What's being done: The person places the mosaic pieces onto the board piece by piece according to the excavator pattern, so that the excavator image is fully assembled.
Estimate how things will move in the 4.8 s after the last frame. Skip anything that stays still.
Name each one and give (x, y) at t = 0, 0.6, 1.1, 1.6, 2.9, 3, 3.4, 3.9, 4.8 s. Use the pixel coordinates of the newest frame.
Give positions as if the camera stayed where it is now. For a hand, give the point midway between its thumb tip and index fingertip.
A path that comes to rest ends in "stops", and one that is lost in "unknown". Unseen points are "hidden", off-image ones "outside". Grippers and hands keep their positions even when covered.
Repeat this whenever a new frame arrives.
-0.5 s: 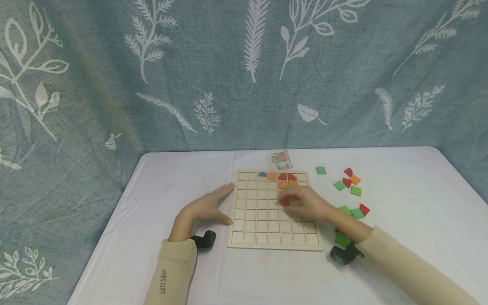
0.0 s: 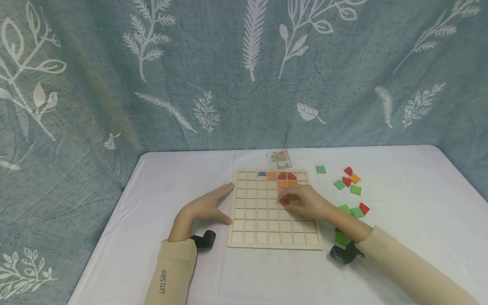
red quarter-circle tile: hidden (335, 216) (335, 216) (335, 216) (334, 214) (334, 214) (328, 205) (303, 202) (294, 202)
right hand: (272, 201) (311, 193) (326, 199) (320, 210) (318, 211) (317, 210) (312, 201) (287, 199) (279, 202)

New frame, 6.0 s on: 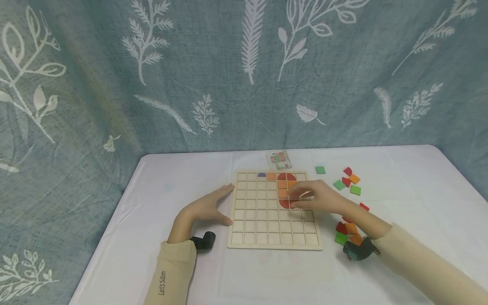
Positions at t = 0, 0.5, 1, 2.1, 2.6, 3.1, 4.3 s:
green square tile: hidden hidden (358, 214) (356, 211) (357, 211) (354, 210) (303, 189)
right hand: (279, 200) (292, 203) (325, 199) (338, 209) (337, 210) (338, 206) (289, 185)

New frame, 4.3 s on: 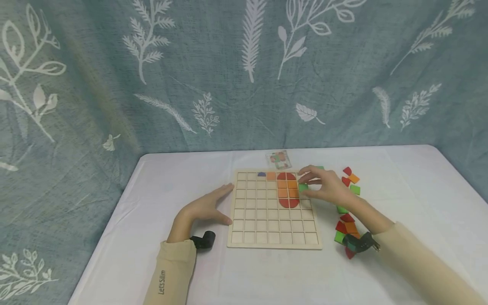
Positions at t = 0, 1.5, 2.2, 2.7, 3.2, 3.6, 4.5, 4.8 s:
green square tile: (303, 188) (261, 183) stops
right hand: (289, 184) (247, 183) (256, 179) (282, 183) (316, 182) (330, 180) (321, 182) (323, 182)

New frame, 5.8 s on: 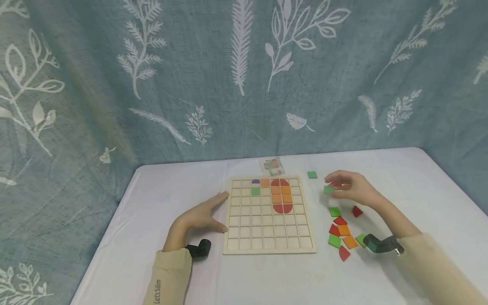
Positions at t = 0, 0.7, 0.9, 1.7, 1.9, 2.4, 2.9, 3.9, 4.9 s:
green square tile: (329, 190) (308, 187) (291, 185) (265, 190) stops
right hand: (315, 187) (296, 184) (279, 182) (253, 188) (253, 189) (254, 191) (253, 189) (309, 191) (340, 204)

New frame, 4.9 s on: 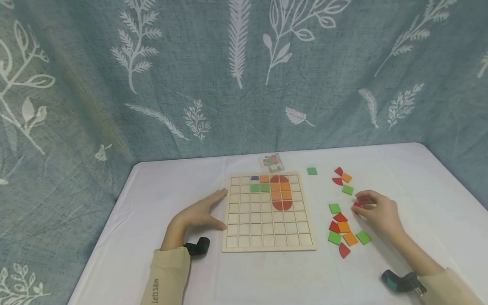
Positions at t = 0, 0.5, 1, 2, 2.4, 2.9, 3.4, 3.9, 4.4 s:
red quarter-circle tile: (357, 205) (358, 207) (359, 205) (314, 192) (278, 192) (256, 196) stops
right hand: (341, 200) (342, 204) (344, 203) (301, 190) (266, 191) (244, 195) stops

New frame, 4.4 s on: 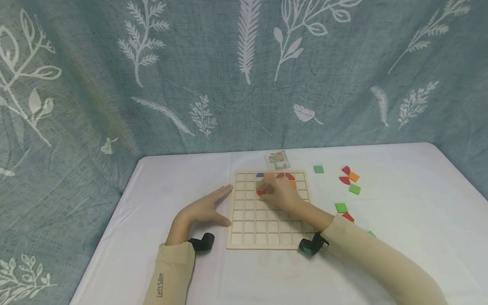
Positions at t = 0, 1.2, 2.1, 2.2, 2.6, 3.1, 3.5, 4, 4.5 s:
right hand: (249, 192) (250, 192) (262, 195) (270, 192) (306, 181) (314, 170) (305, 167) (303, 171) (304, 172)

